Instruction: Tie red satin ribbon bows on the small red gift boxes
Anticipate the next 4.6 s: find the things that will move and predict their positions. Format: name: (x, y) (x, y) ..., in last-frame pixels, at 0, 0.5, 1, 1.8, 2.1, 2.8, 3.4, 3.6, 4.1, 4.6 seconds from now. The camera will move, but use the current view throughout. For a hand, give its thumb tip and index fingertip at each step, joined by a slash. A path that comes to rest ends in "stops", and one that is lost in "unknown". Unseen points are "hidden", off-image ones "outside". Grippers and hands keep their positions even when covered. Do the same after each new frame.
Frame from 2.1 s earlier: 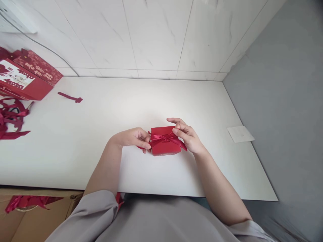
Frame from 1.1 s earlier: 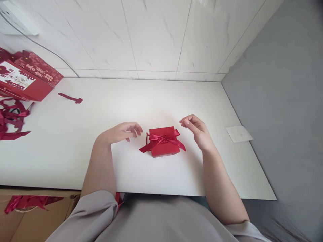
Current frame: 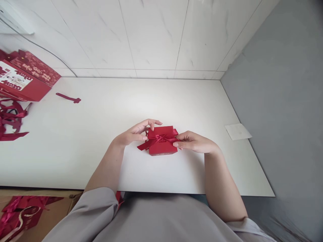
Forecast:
left hand: (150, 138)/(152, 133) (153, 137)/(152, 138) (153, 138)/(153, 132) (154, 139)/(149, 137) (155, 134)/(148, 140) (156, 130)/(145, 136) (153, 143)/(146, 138) stops
right hand: (174, 145)/(181, 150) (174, 142)/(181, 150) (173, 143)/(179, 150) (174, 143)/(178, 150) (173, 140)/(181, 149) (173, 144)/(185, 150) (174, 143)/(181, 151) (181, 146)/(186, 152) (172, 142)/(177, 151) (179, 148)/(187, 150)

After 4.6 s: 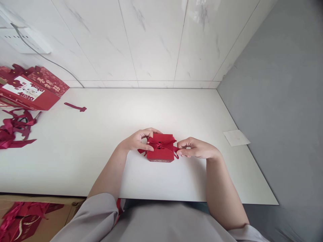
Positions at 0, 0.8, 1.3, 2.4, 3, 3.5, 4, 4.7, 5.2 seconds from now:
small red gift box with satin bow: (161, 147) (161, 133) (161, 132) (159, 139) (159, 140) (159, 140) (159, 140) (160, 136) (160, 144)
left hand: (154, 150)/(148, 143) (153, 128)/(151, 136) (152, 125)/(152, 133) (154, 145)/(156, 134) (158, 136)/(149, 137) (154, 144)/(152, 137) (153, 145)/(152, 136) (154, 144)/(152, 133) (156, 139)/(149, 140)
right hand: (179, 153)/(187, 156) (151, 153)/(146, 145) (152, 147)/(147, 147) (174, 133)/(174, 126) (171, 134)/(170, 129) (172, 137)/(171, 127) (176, 132)/(175, 125) (178, 127)/(178, 127) (178, 127)/(173, 130)

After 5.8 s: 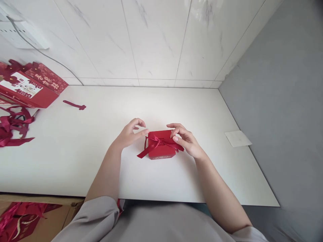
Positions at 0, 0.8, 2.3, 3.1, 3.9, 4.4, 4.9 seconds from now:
small red gift box with satin bow: (161, 145) (161, 145) (164, 146) (165, 148) (165, 148) stops
left hand: (149, 132)/(147, 129) (149, 154)/(149, 161) (155, 150)/(149, 155) (155, 150)/(153, 157) (153, 155)/(148, 160) (154, 158)/(148, 162) (154, 160)/(151, 164)
right hand: (173, 137)/(173, 140) (172, 136)/(174, 144) (168, 138)/(171, 145) (170, 143)/(174, 149) (173, 137)/(177, 147) (172, 138)/(177, 147) (174, 137)/(180, 146)

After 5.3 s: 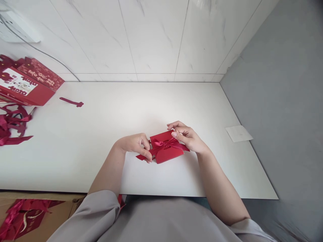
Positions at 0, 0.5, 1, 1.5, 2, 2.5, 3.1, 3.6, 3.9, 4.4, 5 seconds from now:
left hand: (152, 160)/(148, 162) (147, 148)/(139, 150) (159, 154)/(157, 144) (156, 153)/(156, 142) (157, 150)/(153, 146) (158, 143)/(153, 148) (161, 138)/(150, 142) (160, 136)/(149, 141) (162, 144)/(151, 142) (163, 150)/(150, 145) (163, 149)/(149, 146)
right hand: (173, 133)/(179, 142) (178, 126)/(174, 134) (175, 132)/(177, 139) (182, 141)/(187, 147) (182, 144)/(186, 148) (179, 150)/(183, 151) (177, 150)/(186, 154) (177, 148)/(190, 150) (177, 148)/(186, 153) (178, 135)/(177, 136) (176, 134)/(179, 142)

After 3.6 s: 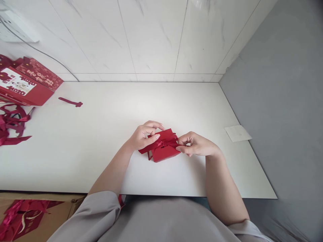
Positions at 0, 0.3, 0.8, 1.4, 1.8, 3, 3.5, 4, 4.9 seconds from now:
small red gift box with satin bow: (164, 145) (164, 145) (164, 146) (164, 146) (164, 146) (160, 140) stops
left hand: (159, 136)/(148, 141) (161, 144)/(150, 142) (162, 149)/(149, 145) (162, 149)/(148, 146) (162, 150)/(149, 146) (157, 131)/(150, 137) (156, 131)/(147, 137) (156, 132)/(146, 138) (162, 135)/(152, 141)
right hand: (177, 148)/(190, 150) (176, 148)/(185, 152) (177, 134)/(177, 136) (175, 134)/(178, 142) (175, 134)/(172, 143) (172, 134)/(175, 142) (171, 135)/(174, 143) (171, 136)/(174, 144) (173, 129)/(168, 141)

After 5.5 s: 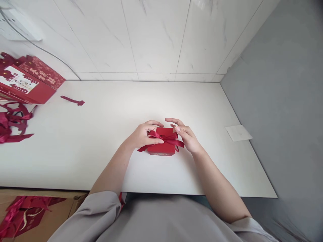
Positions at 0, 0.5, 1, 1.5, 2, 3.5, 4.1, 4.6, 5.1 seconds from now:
small red gift box with satin bow: (162, 141) (163, 143) (163, 143) (164, 142) (163, 141) (161, 137) stops
left hand: (163, 142)/(158, 141) (164, 144)/(156, 143) (165, 144)/(156, 142) (159, 129)/(154, 138) (164, 137)/(149, 138) (156, 126)/(147, 133) (156, 125)/(148, 132) (159, 126)/(147, 131) (160, 127)/(148, 131)
right hand: (176, 126)/(174, 141) (177, 124)/(174, 139) (174, 126)/(173, 136) (186, 121)/(183, 128) (177, 141)/(184, 147) (185, 122)/(185, 123) (154, 153)/(145, 149) (170, 140)/(165, 140) (166, 161)/(162, 153)

